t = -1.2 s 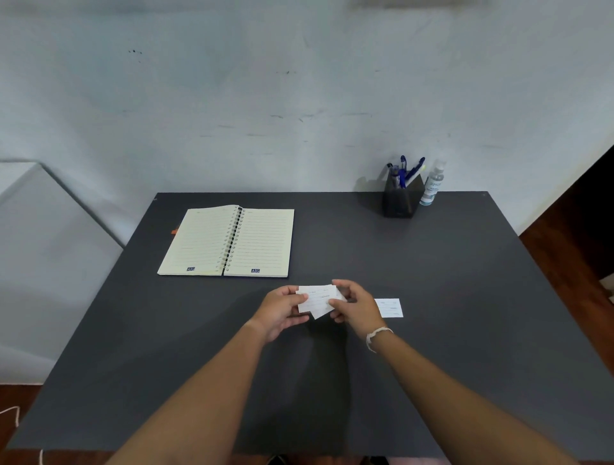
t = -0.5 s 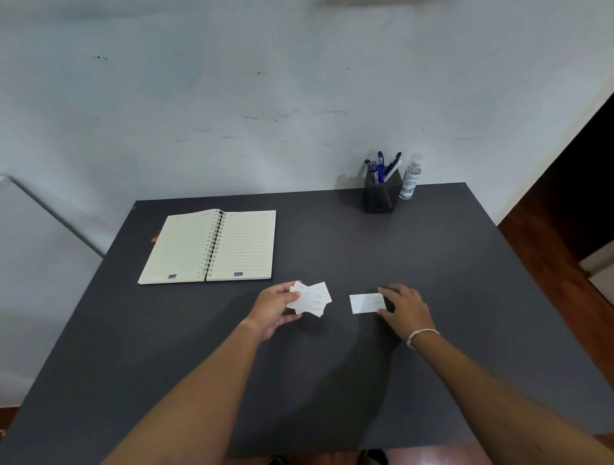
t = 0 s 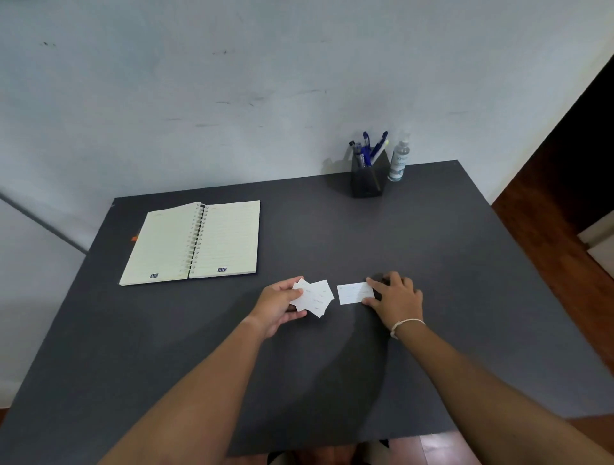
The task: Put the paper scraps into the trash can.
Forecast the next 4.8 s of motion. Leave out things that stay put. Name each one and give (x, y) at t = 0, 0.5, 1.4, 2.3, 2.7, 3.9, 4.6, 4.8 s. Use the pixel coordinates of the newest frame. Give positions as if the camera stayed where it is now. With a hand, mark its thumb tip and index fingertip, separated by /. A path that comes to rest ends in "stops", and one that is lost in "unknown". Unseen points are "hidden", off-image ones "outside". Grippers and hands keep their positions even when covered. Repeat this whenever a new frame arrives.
bunch of white paper scraps: (313, 297) (321, 293) (320, 287) (321, 285) (319, 282) (370, 271) (399, 269) (410, 272)
white rectangular paper scrap: (356, 292) (358, 286) (340, 283) hidden hidden hidden hidden hidden
left hand: (302, 292)/(305, 279) (311, 287)/(314, 279) (311, 280)/(314, 273) (310, 279)/(310, 257) (306, 281)/(311, 265) (355, 267)/(361, 259) (386, 262)/(393, 253) (392, 260)/(402, 252)
right hand: (364, 297)/(369, 277) (366, 294)/(366, 287) (338, 293)/(345, 279) (338, 281)/(334, 270) (326, 284)/(328, 268) (380, 287)/(379, 260) (409, 278)/(410, 255) (422, 281)/(419, 257)

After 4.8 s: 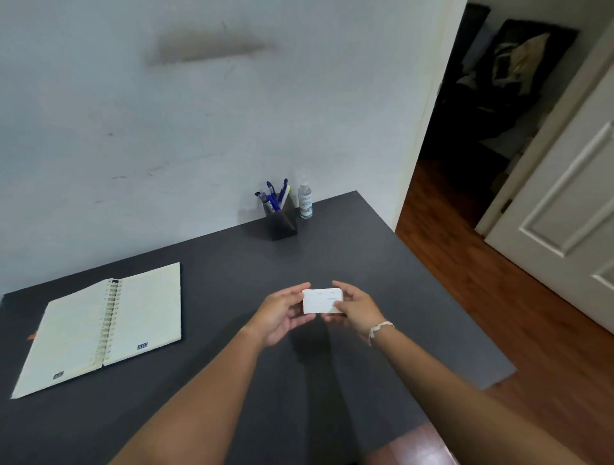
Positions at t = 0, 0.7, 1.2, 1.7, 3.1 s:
bunch of white paper scraps: (322, 301) (376, 299) (418, 258) (416, 237) (410, 241)
left hand: (304, 294)/(312, 285) (360, 289)/(366, 285) (404, 253)/(405, 246) (399, 235)/(398, 232) (404, 231)/(406, 232)
right hand: (334, 307)/(330, 285) (392, 300)/(386, 286) (432, 257)/(424, 252) (429, 236)/(424, 228) (414, 245)/(412, 245)

